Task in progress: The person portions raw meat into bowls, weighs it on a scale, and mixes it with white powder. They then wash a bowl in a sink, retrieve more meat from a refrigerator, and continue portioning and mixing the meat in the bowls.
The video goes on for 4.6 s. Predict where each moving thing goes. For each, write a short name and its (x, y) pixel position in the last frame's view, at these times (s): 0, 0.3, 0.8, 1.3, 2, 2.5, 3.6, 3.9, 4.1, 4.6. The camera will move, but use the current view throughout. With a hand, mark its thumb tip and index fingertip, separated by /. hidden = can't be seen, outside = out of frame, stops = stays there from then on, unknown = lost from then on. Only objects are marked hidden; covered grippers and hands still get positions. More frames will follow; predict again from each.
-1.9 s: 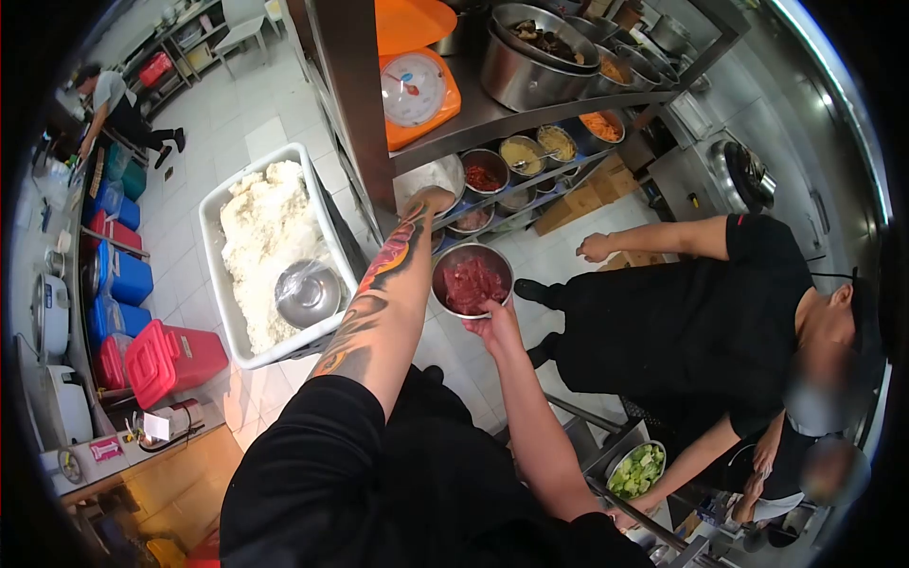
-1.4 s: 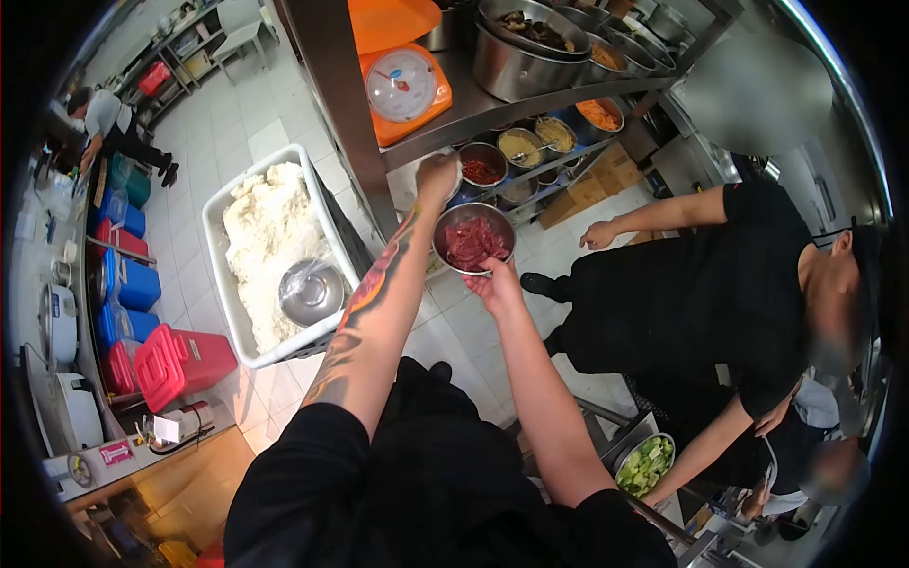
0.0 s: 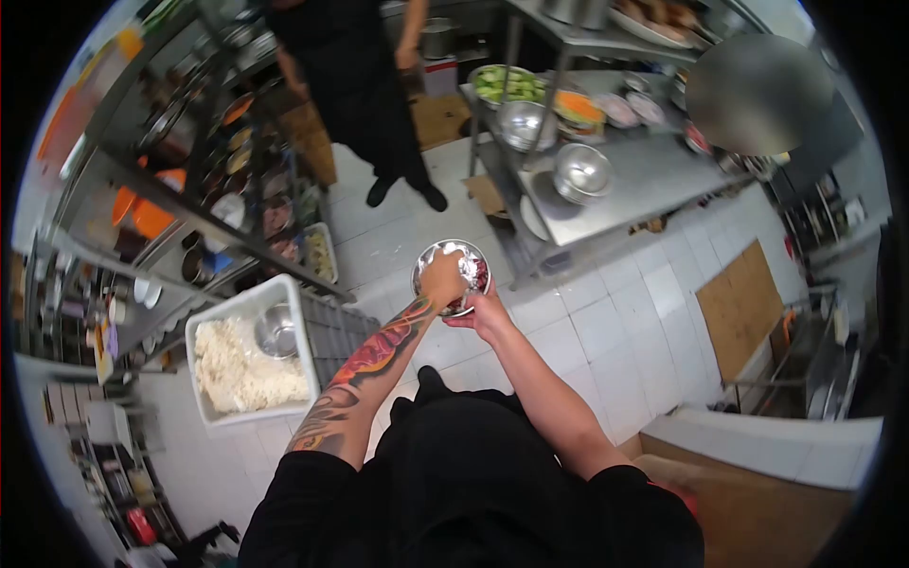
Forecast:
steel bowl of raw meat: (452, 277) (598, 307) (696, 375) (704, 336) (670, 187) (660, 172) (659, 169) (665, 169) (676, 166) (684, 162)
left hand: (459, 280)/(462, 252) (581, 323)/(612, 298) (685, 379)/(705, 372) (702, 337)/(713, 341) (672, 195)/(682, 189) (664, 169)/(664, 161) (666, 178)/(668, 162) (667, 171)/(665, 162) (670, 164)/(666, 157) (688, 170)/(686, 156)
right hand: (466, 301)/(476, 266) (603, 338)/(613, 304) (689, 394)/(701, 379) (698, 353)/(708, 345) (677, 202)/(680, 194) (672, 184)/(665, 177) (673, 176)/(662, 168) (676, 172)/(666, 164) (687, 170)/(677, 160) (695, 168)/(686, 159)

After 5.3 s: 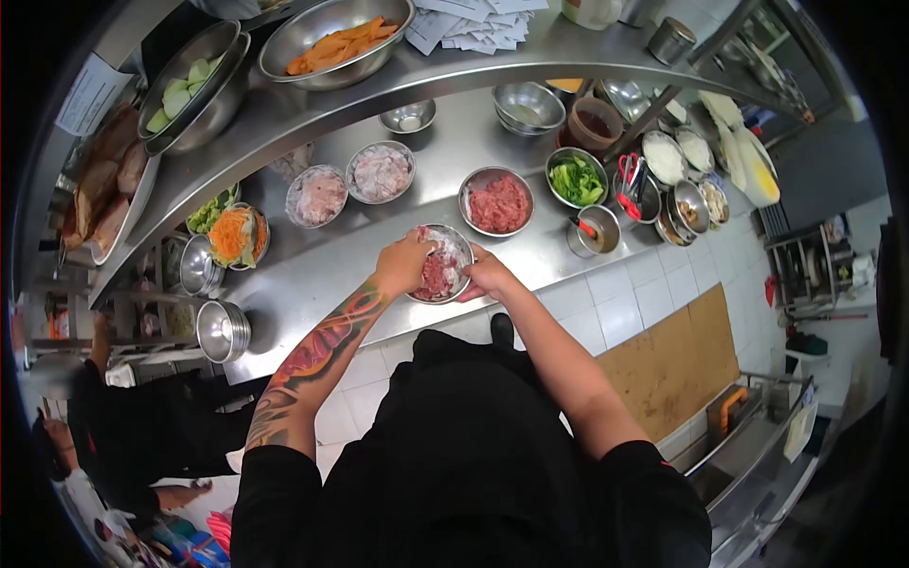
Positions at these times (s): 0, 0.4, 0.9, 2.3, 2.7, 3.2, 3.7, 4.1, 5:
steel bowl of raw meat: (436, 264) (450, 253) (461, 254) (465, 256) stops
left hand: (420, 272)/(436, 243) (444, 262)/(445, 241) (439, 261)/(441, 238) (457, 255)/(449, 238) (444, 253)/(446, 238) (440, 253)/(444, 239) (452, 284)/(476, 242) (461, 268)/(458, 244) (449, 272)/(469, 241)
right hand: (463, 270)/(456, 243) (462, 257)/(453, 237) (474, 256)/(465, 233) (483, 260)/(475, 236) (482, 259)/(474, 234) (482, 260)/(472, 238) (481, 269)/(472, 243) (474, 264)/(470, 235) (479, 261)/(474, 227)

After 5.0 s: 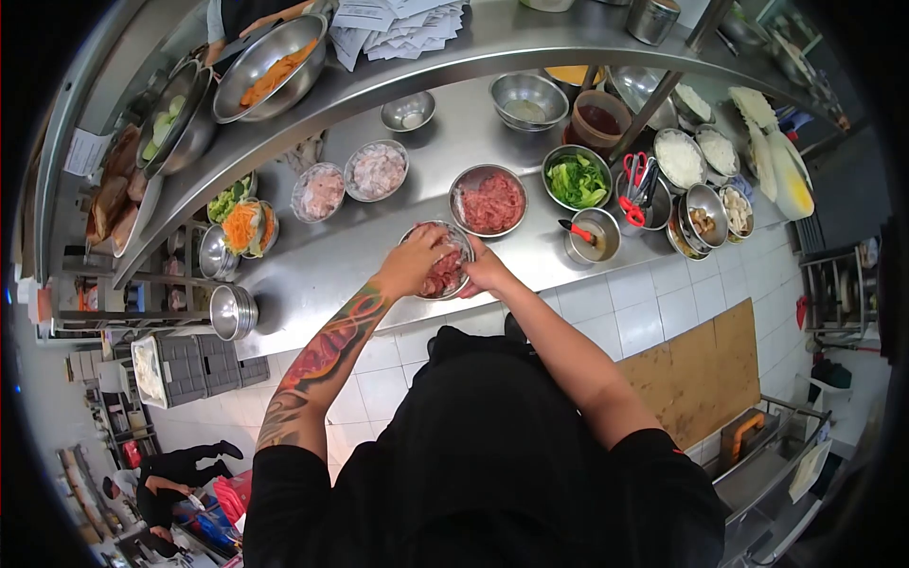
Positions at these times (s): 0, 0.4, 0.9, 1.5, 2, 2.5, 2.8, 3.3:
steel bowl of raw meat: (436, 260) (436, 263) (418, 271) (410, 282) stops
steel bowl of red sliced meat: (487, 202) (487, 202) (487, 202) (487, 202) (487, 202) (478, 207) (436, 238) (412, 247)
left hand: (429, 272)/(448, 242) (439, 271)/(444, 247) (414, 273)/(426, 253) (399, 248)/(401, 243) (414, 273)/(418, 261) (429, 254)/(435, 243) (452, 252)/(463, 221) (439, 259)/(440, 236)
right hand: (462, 262)/(462, 227) (464, 264)/(460, 231) (461, 248)/(456, 237) (431, 200)/(431, 200) (496, 241)/(506, 232) (493, 231)/(494, 205) (456, 261)/(454, 225) (462, 244)/(442, 197)

